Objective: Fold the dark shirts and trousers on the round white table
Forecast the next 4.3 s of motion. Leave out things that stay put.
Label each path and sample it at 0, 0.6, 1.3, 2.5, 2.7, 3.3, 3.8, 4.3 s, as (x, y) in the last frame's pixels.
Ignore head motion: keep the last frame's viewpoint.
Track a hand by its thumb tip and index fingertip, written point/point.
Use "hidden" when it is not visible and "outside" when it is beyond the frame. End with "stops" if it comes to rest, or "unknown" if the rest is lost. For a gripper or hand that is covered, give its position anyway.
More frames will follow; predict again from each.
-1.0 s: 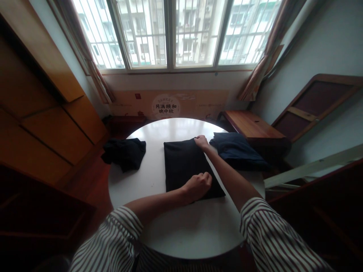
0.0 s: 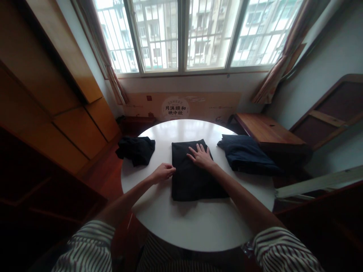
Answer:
folded black garment: (196, 173) (196, 169) (196, 170) (195, 172) (195, 170) (195, 168) (191, 134) (192, 185)
left hand: (177, 169)/(173, 175) (172, 145)/(175, 144) (169, 145)/(173, 143) (179, 144)/(176, 144) (185, 140)/(183, 139) (177, 131)/(172, 132) (167, 160)/(172, 157) (170, 181)/(171, 183)
right hand: (187, 155)/(189, 147) (173, 187)/(179, 185) (176, 182)/(180, 187) (206, 160)/(209, 158) (204, 156)/(206, 138) (204, 139)/(205, 139) (219, 158)/(205, 154) (212, 202)/(206, 196)

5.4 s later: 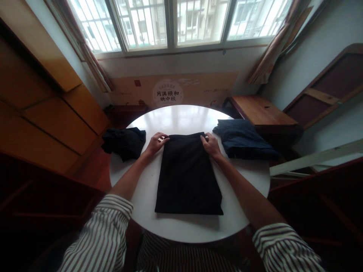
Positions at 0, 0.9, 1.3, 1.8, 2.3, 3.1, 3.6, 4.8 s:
left hand: (169, 139)/(168, 138) (165, 135)/(164, 136) (204, 177)/(213, 176) (206, 188)/(215, 186) (209, 190)/(212, 191) (220, 202)/(225, 198) (223, 211)/(228, 208) (182, 198)/(180, 174)
right hand: (201, 136)/(201, 139) (199, 147)/(202, 137) (199, 141)/(201, 132) (198, 140)/(198, 138) (203, 140)/(197, 141) (200, 144)/(204, 128) (203, 151)/(203, 136) (166, 156)/(164, 146)

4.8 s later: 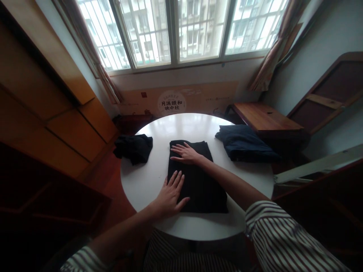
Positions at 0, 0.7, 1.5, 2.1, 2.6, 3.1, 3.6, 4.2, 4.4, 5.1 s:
folded black garment: (195, 178) (193, 177) (193, 177) (194, 178) (194, 180) (194, 140) (196, 186) (196, 176) (194, 172) (192, 171)
left hand: (188, 199)/(185, 176) (172, 164)/(165, 158) (177, 169)/(176, 159) (176, 179)/(176, 160) (179, 175)/(179, 160) (174, 160)/(173, 143) (171, 201)/(177, 187) (170, 155)/(171, 153) (176, 156)/(175, 158) (171, 166)/(175, 157)
right hand: (172, 159)/(169, 151) (206, 162)/(212, 162) unknown

